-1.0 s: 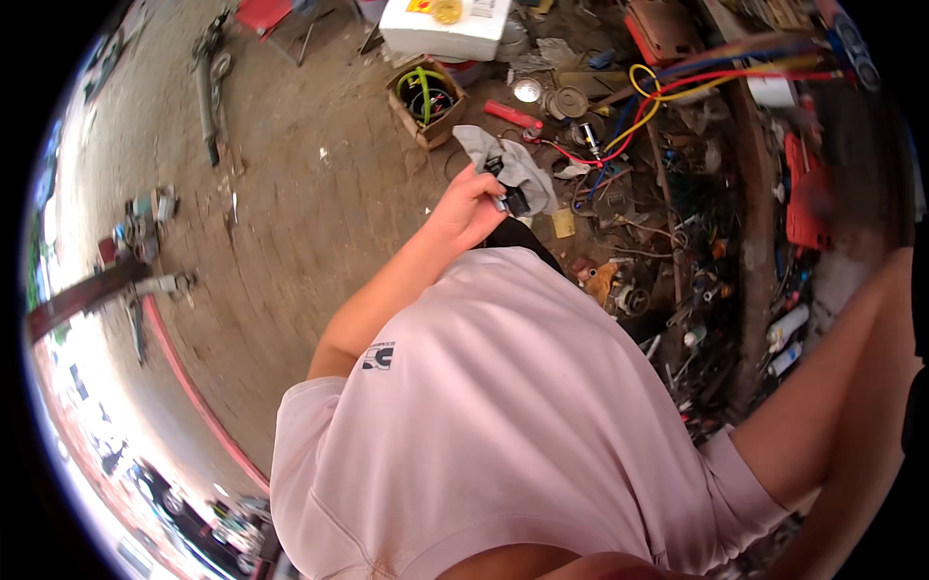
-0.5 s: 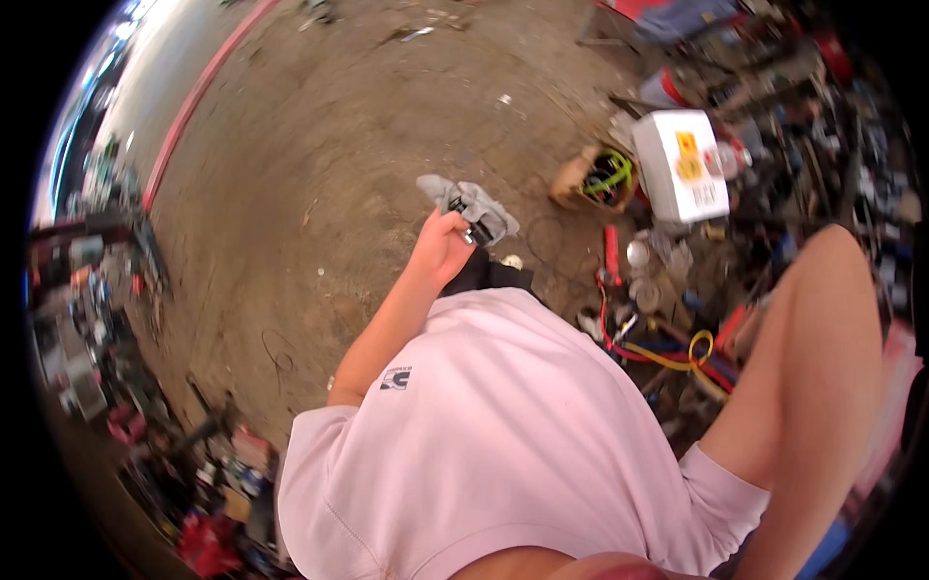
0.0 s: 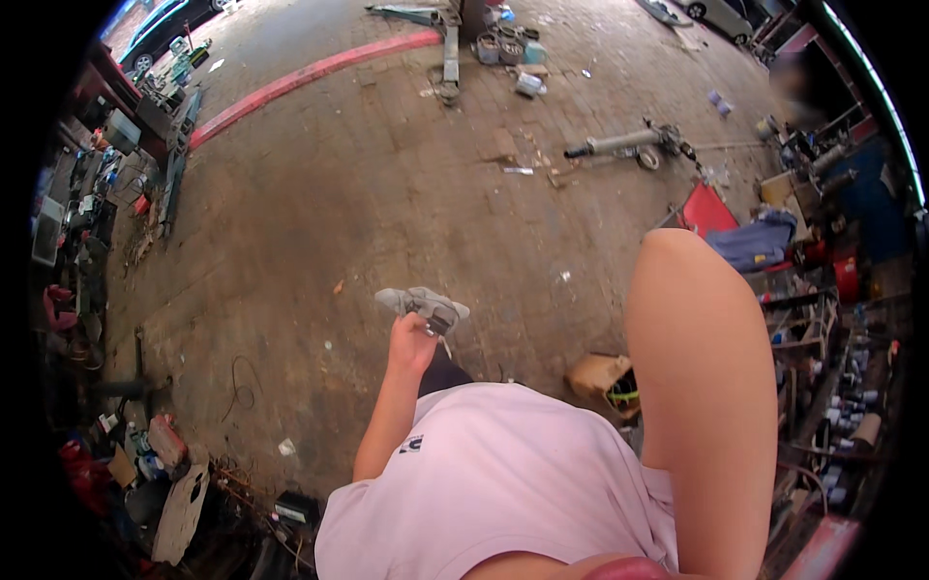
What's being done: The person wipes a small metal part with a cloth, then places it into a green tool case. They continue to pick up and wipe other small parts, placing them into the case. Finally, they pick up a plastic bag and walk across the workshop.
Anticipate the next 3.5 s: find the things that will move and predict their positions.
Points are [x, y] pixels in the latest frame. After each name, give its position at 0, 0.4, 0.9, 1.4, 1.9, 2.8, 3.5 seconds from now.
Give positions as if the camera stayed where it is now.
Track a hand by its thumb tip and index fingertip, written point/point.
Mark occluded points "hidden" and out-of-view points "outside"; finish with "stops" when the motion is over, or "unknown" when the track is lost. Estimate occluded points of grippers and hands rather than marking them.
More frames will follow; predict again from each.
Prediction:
grey cloth bundled with small black metal part: [425, 307] [331, 231] [299, 131] [286, 91] [280, 32] outside [432, 1]
left hand: [423, 323]/[423, 295] [334, 242]/[335, 221] [292, 140]/[294, 131] [281, 93]/[284, 90] [276, 35]/[279, 32] outside outside/[434, 0]
right hand: outside [387, 169]/[262, 242] outside outside outside outside outside

